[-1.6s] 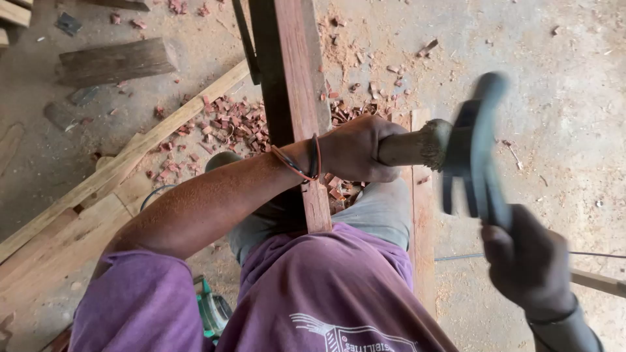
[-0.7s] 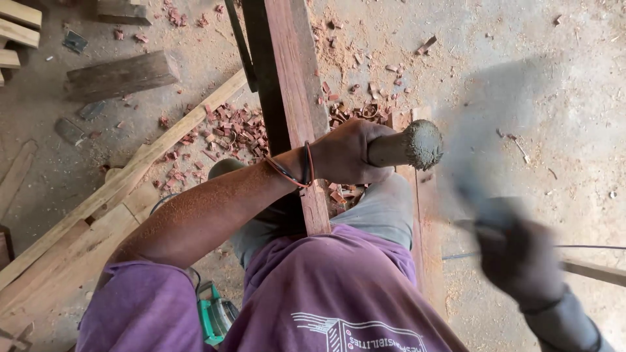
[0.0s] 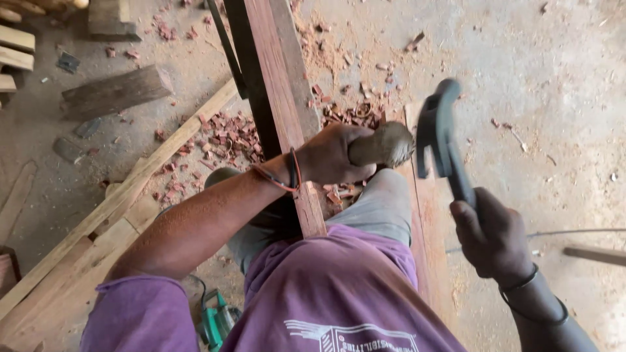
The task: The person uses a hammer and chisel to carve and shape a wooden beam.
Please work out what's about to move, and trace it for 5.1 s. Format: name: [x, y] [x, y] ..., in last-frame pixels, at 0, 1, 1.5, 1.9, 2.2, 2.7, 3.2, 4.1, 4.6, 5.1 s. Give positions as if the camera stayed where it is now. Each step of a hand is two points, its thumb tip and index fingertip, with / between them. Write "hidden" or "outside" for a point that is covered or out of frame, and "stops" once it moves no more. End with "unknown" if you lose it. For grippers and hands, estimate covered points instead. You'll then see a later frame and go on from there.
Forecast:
claw hammer: [452, 161] [505, 161] [502, 159] [564, 179] [561, 265] [456, 174] [435, 178] [553, 239] [547, 248] [573, 217]
wooden-handled chisel: [375, 148] [391, 148] [393, 146] [391, 152] [397, 150] [389, 151] [379, 152] [382, 149] [375, 152] [373, 150]
left hand: [369, 173]/[376, 156] [378, 171]/[384, 157] [379, 171]/[384, 156] [377, 174]/[383, 161] [378, 175]/[386, 157] [378, 173]/[384, 159] [373, 176]/[385, 164] [372, 174]/[375, 160] [366, 174]/[367, 163] [366, 175]/[367, 161]
right hand: [452, 203]/[463, 214] [497, 223]/[482, 222] [497, 221]/[479, 223] [528, 233]/[509, 232] [583, 257]/[566, 235] [463, 223]/[468, 227] [444, 225]/[458, 232] [545, 264]/[576, 265] [526, 237]/[540, 210] [553, 228]/[540, 211]

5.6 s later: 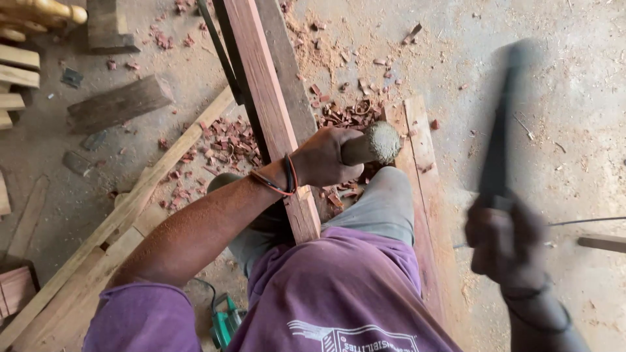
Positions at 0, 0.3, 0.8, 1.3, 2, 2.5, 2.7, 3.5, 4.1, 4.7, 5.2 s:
claw hammer: [499, 152] [519, 168] [572, 221] [568, 234] [387, 174] [567, 205] [392, 169] [611, 239] [601, 229] [610, 200] [562, 166]
wooden-handled chisel: [366, 147] [368, 147] [358, 153] [357, 153] [340, 158] [352, 154] [341, 162] [341, 163] [331, 165] [358, 171] [357, 157]
left hand: [360, 169]/[362, 158] [362, 169]/[361, 159] [355, 171]/[353, 160] [355, 173]/[349, 164] [355, 183]/[348, 167] [351, 175]/[345, 167] [344, 179]/[344, 167] [339, 188]/[343, 173] [333, 189]/[340, 174] [359, 195]/[369, 175] [355, 184]/[357, 171]
right hand: [495, 209]/[480, 219] [452, 226]/[459, 218] [533, 230]/[515, 222] [531, 229]/[514, 208] [415, 216]/[429, 214] [490, 203]/[481, 207] [407, 218]/[419, 220] [569, 233]/[533, 210] [553, 245]/[512, 210] [577, 242]/[522, 208] [524, 243]/[491, 230]

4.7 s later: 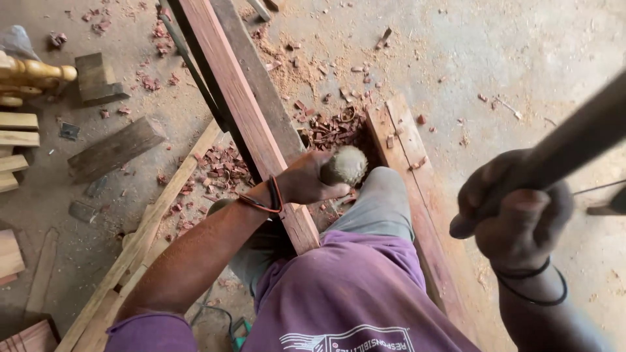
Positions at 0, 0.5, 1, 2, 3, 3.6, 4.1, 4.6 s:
claw hammer: [558, 154] [515, 129] [496, 144] [371, 177] [393, 171] [343, 184] [338, 185] [440, 155]
wooden-handled chisel: [340, 168] [338, 155] [330, 158] [328, 170] [325, 172] [303, 176] [313, 175] [324, 173]
left hand: [345, 191]/[352, 170] [341, 181]/[341, 168] [338, 183]/[336, 174] [342, 189]/[345, 176] [327, 195]/[331, 180] [321, 196]/[323, 186] [318, 195]/[322, 183] [337, 192]/[341, 177]
right hand: [529, 200]/[486, 177] [489, 211]/[466, 204] [487, 209]/[466, 197] [391, 219]/[415, 222] [408, 214]/[415, 210] [371, 226]/[391, 223] [368, 221]/[385, 216] [428, 221]/[426, 209]

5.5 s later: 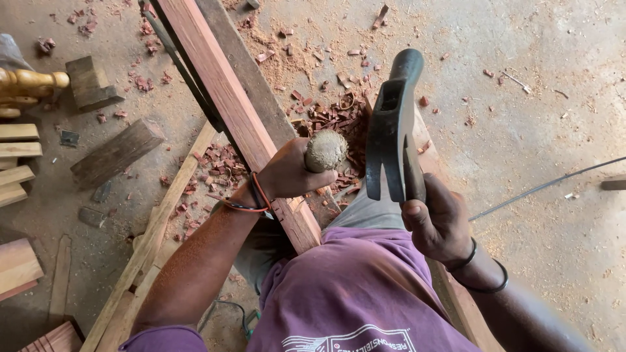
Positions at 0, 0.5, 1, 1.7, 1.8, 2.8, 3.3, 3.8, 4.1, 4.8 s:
claw hammer: [399, 142] [393, 142] [515, 145] [551, 165] [552, 148] [376, 158] [332, 172] [334, 177] [334, 186] [338, 178]
wooden-handled chisel: [323, 154] [331, 156] [330, 160] [341, 166] [339, 162] [315, 169] [283, 181] hidden hidden hidden
left hand: [333, 177]/[332, 164] [334, 177]/[334, 161] [332, 180]/[335, 168] [344, 185]/[348, 172] [340, 180]/[340, 170] [319, 192]/[322, 173] [303, 189]/[300, 180] [286, 201]/[279, 186] [281, 223]/[276, 196] [310, 171]/[308, 164]
right hand: [412, 204]/[410, 203] [409, 204]/[407, 205] [467, 216]/[447, 198] [549, 203]/[496, 180] [503, 207]/[474, 194] [397, 211]/[410, 211] [372, 218]/[384, 197] [377, 227]/[395, 205] [375, 222]/[392, 203] [379, 235]/[391, 210]

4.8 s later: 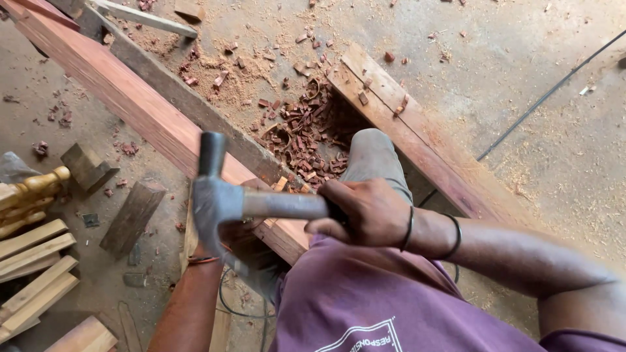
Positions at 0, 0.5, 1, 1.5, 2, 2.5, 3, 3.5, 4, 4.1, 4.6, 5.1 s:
claw hammer: [259, 203] [265, 208] [264, 191] [370, 147] [359, 168] [354, 172] [355, 164] [357, 157] [386, 171] [385, 167] [387, 156] [393, 157]
wooden-handled chisel: hidden [245, 225] [220, 235] [156, 260] [243, 272] [236, 276] [230, 208] [282, 188] [295, 172] [293, 170] [292, 161] [296, 159]
left hand: [283, 176]/[279, 170] [280, 179]/[276, 175] [261, 177]/[252, 174] [217, 228]/[195, 225] [229, 279]/[244, 240] [244, 287]/[240, 242] [271, 202]/[259, 196] [294, 201]/[291, 170] [298, 193]/[285, 173] [295, 190]/[283, 178] [295, 186]/[289, 172] [295, 185]/[290, 168]
right hand: [315, 245]/[329, 211] [316, 242]/[328, 207] [316, 224]/[336, 198] [383, 186]/[400, 183] [377, 192]/[394, 189] [369, 194]/[394, 195] [368, 188]/[394, 190] [368, 180]/[394, 182] [370, 177]/[381, 168] [373, 175]/[390, 167] [376, 169]/[400, 168] [376, 166]/[398, 163]

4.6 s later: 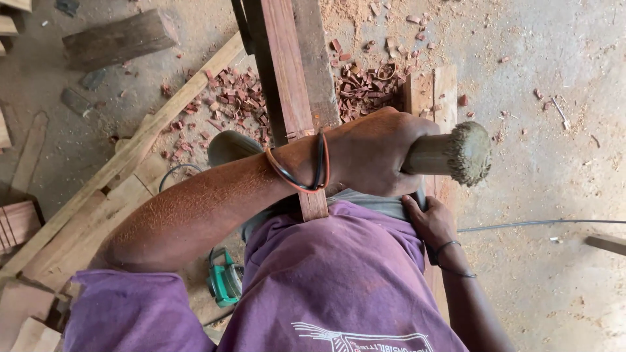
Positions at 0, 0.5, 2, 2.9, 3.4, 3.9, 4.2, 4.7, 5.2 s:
claw hammer: [420, 196] [424, 201] [573, 251] [606, 175] [545, 165] [544, 172] [562, 172] [472, 184] [488, 197]
wooden-handled chisel: [440, 154] [450, 157] [440, 161] [434, 158] [422, 163] [421, 164] [419, 165] [404, 166] [416, 167]
left hand: [416, 177]/[423, 159] [417, 176]/[429, 157] [408, 182]/[417, 163] [404, 181]/[410, 163] [394, 183]/[402, 165] [394, 185]/[399, 170] [394, 184]/[396, 170] [395, 189]/[404, 171] [390, 189]/[394, 173]
right hand: [405, 199]/[418, 212] [408, 196]/[420, 207] [568, 223]/[576, 214] [521, 226]/[543, 233] [517, 226]/[535, 230] [520, 228]/[534, 225] [564, 229]/[541, 238] [505, 226]/[519, 238] [489, 233]/[505, 237]

